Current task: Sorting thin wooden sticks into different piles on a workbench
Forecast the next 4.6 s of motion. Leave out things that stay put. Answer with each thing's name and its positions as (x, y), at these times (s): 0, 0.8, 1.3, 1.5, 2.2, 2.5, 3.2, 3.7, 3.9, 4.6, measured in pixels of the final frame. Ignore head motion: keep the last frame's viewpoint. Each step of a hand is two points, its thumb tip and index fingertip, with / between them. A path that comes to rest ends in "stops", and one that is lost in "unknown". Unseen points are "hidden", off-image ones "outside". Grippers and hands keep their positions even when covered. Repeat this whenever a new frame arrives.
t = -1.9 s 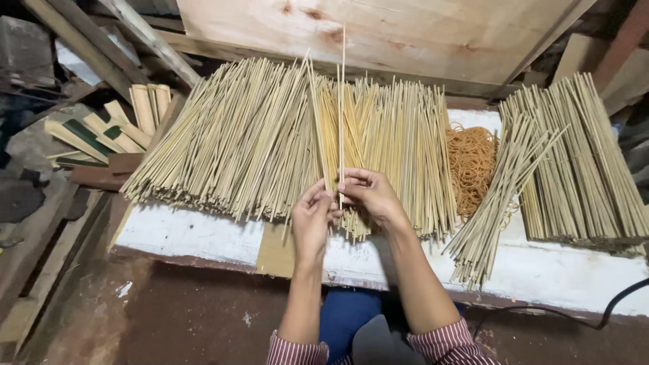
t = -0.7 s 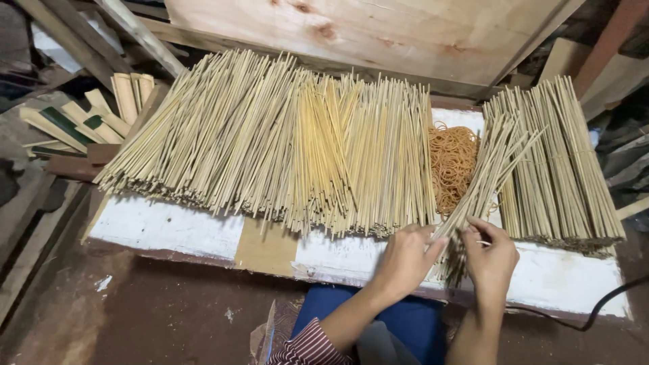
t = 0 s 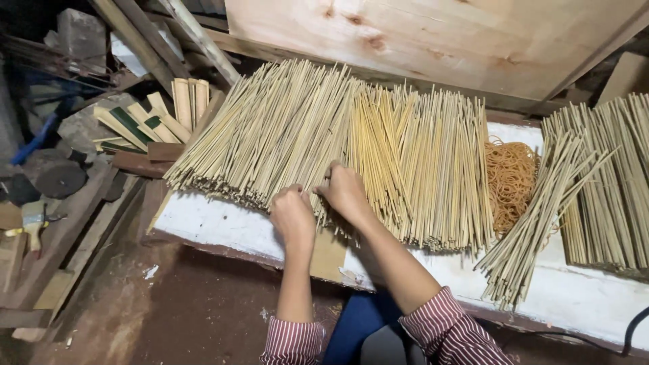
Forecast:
bundle of wooden sticks: (536, 215) (536, 215) (536, 215) (536, 215) (536, 215) (536, 215) (541, 215) (537, 222) (543, 224) (564, 227)
small bunch of thin sticks: hidden (348, 142) (350, 146) (348, 147) (558, 167) (566, 214) hidden hidden hidden hidden
left hand: (307, 198)/(304, 193) (311, 199)/(317, 197) (312, 199)/(316, 197) (319, 194)/(321, 190) (506, 253)/(510, 239) (532, 275)/(532, 263) (548, 287)/(516, 244) (557, 306)/(516, 258) (569, 303)/(535, 261) (599, 278)/(560, 248)
right hand: (318, 199)/(325, 188) (343, 179)/(343, 169) (342, 195)/(344, 181) (337, 199)/(340, 183) (501, 263)/(514, 249) (525, 285)/(536, 270) (543, 249)/(529, 264) (528, 257)/(528, 278) (536, 251)/(529, 276) (551, 279)/(545, 278)

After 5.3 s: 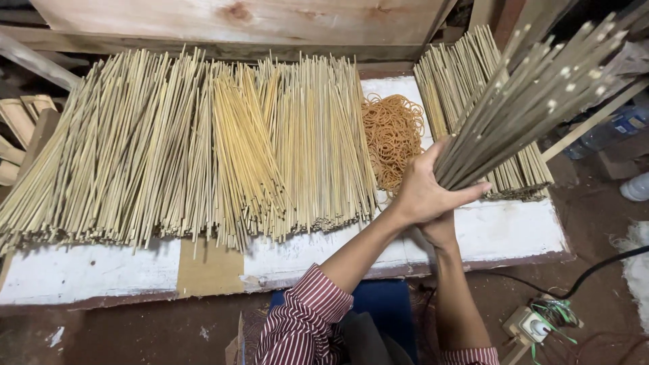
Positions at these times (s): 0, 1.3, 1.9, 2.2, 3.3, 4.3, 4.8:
bundle of wooden sticks: (482, 137) (279, 240) (264, 241) (266, 246) (296, 223) (281, 247) (275, 236)
orange rubber band: hidden hidden hidden (407, 148) (354, 211) (363, 207) (293, 227)
left hand: (488, 188)/(469, 149) (309, 239)/(309, 223) (299, 238)/(290, 210) (290, 240)/(290, 211) (326, 226)/(298, 199) (299, 254)/(295, 221) (307, 242)/(276, 199)
right hand: (400, 221)/(411, 204) (342, 206)/(341, 211) (393, 146)/(396, 143) (407, 142)/(408, 139) (345, 200)/(346, 199) (359, 244)/(346, 179) (408, 224)/(390, 267)

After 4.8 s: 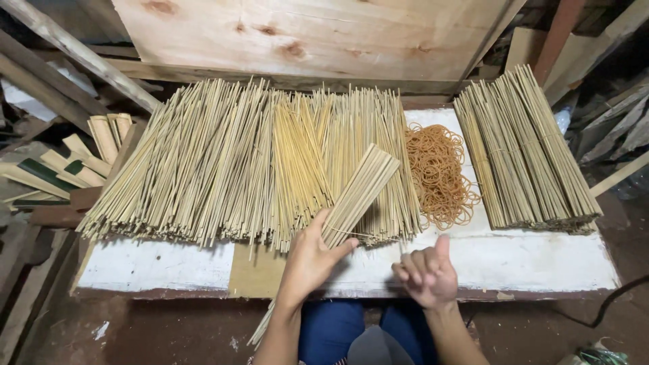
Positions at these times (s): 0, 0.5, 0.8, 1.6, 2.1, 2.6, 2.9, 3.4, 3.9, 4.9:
bundle of wooden sticks: (327, 238) (331, 269) (317, 274) (364, 230) (349, 219) (306, 200) (312, 185) (322, 180) (345, 200) (515, 141)
orange rubber band: (343, 232) (440, 217) (439, 226) hidden hidden (331, 232) (337, 220) (343, 215) (360, 228) hidden
left hand: (360, 243)/(330, 205) (345, 279)/(352, 248) (329, 275)/(345, 252) (326, 239)/(339, 228) (320, 230)/(331, 214) (313, 192)/(324, 166) (328, 166)/(331, 181) (341, 161)/(336, 166) (357, 173)/(350, 188) (518, 173)/(501, 149)
right hand: (451, 237)/(435, 274) (443, 258)/(400, 195) (431, 262)/(395, 199) (353, 251)/(356, 226) (360, 244)/(360, 207) (351, 290)/(354, 286) (344, 265)/(355, 245) (351, 261)/(363, 230) (368, 284)/(369, 268) (514, 172)/(525, 155)

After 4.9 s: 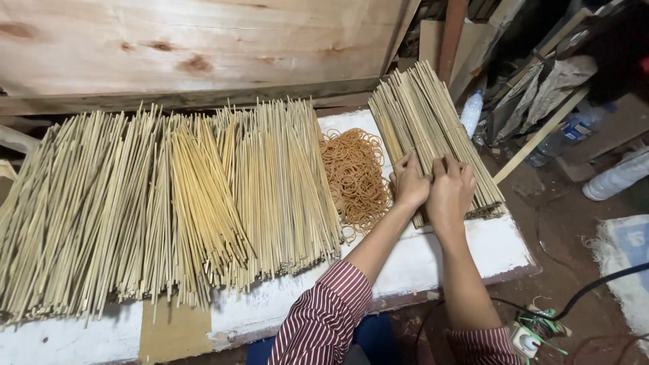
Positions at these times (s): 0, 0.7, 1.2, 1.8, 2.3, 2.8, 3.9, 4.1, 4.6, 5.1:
small bunch of thin sticks: hidden hidden hidden hidden hidden hidden (204, 233) (310, 207) (379, 226) (370, 234)
left hand: (434, 177)/(417, 154) (428, 200)/(402, 168) (193, 298)/(193, 286) (127, 286)/(120, 281) (120, 287)/(126, 280) (120, 288)/(126, 277) (207, 306)/(209, 289) (299, 301)/(298, 274) (384, 279)/(375, 251) (155, 289)/(153, 278)
right hand: (430, 178)/(436, 160) (432, 201)/(435, 166) (227, 321)/(226, 314) (129, 283)/(133, 271) (134, 279)/(141, 270) (140, 272)/(145, 260) (204, 325)/(202, 295) (312, 297)/(320, 266) (387, 266)/(391, 253) (184, 301)/(178, 296)

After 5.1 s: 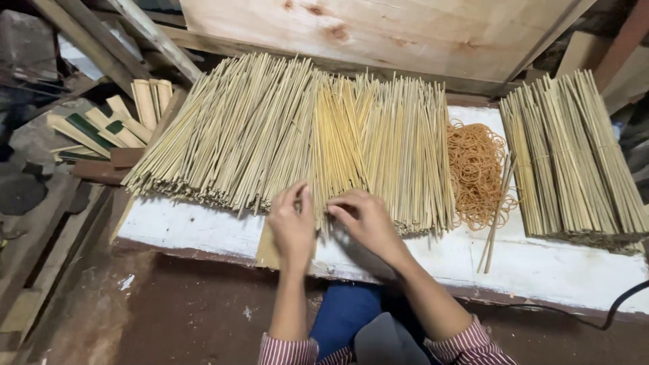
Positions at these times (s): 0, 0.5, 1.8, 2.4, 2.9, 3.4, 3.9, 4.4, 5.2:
small bunch of thin sticks: hidden hidden (310, 116) (509, 188) (502, 195) (497, 196) (497, 196) (497, 196) hidden
small bunch of thin sticks: hidden hidden hidden hidden hidden hidden hidden (294, 158) (499, 197)
left hand: (309, 194)/(307, 185) (269, 199)/(269, 193) (305, 202)/(301, 186) (459, 269)/(465, 254) (474, 276)/(473, 261) (258, 200)/(251, 192) (253, 214)/(253, 206) (291, 223)/(285, 210) (479, 258)/(477, 246)
right hand: (330, 210)/(327, 204) (265, 184)/(272, 191) (304, 188)/(309, 176) (469, 242)/(479, 234) (487, 244)/(500, 236) (278, 204)/(276, 199) (266, 198)/(277, 183) (288, 197)/(293, 183) (481, 235)/(493, 228)

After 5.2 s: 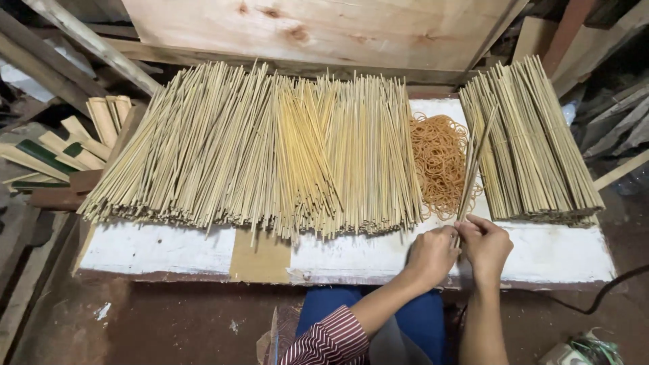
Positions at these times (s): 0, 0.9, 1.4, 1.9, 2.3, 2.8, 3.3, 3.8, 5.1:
small bunch of thin sticks: (469, 188) (457, 193) (457, 193) hidden hidden hidden hidden hidden hidden
small bunch of thin sticks: hidden hidden hidden (312, 138) (452, 171) (460, 189) (448, 194) stops
left hand: (455, 250)/(452, 238) (228, 210)/(220, 203) (223, 205)/(225, 203) (308, 222)/(303, 209) (435, 238)/(429, 226) (448, 254)/(444, 228) (221, 205)/(211, 196) (218, 201)/(221, 197) (214, 198)/(214, 189)
right hand: (456, 226)/(467, 218) (229, 190)/(231, 181) (239, 187)/(235, 176) (309, 215)/(314, 199) (433, 234)/(436, 222) (447, 224)/(451, 213) (247, 192)/(242, 189) (229, 173)/(236, 160) (230, 181)/(235, 166)

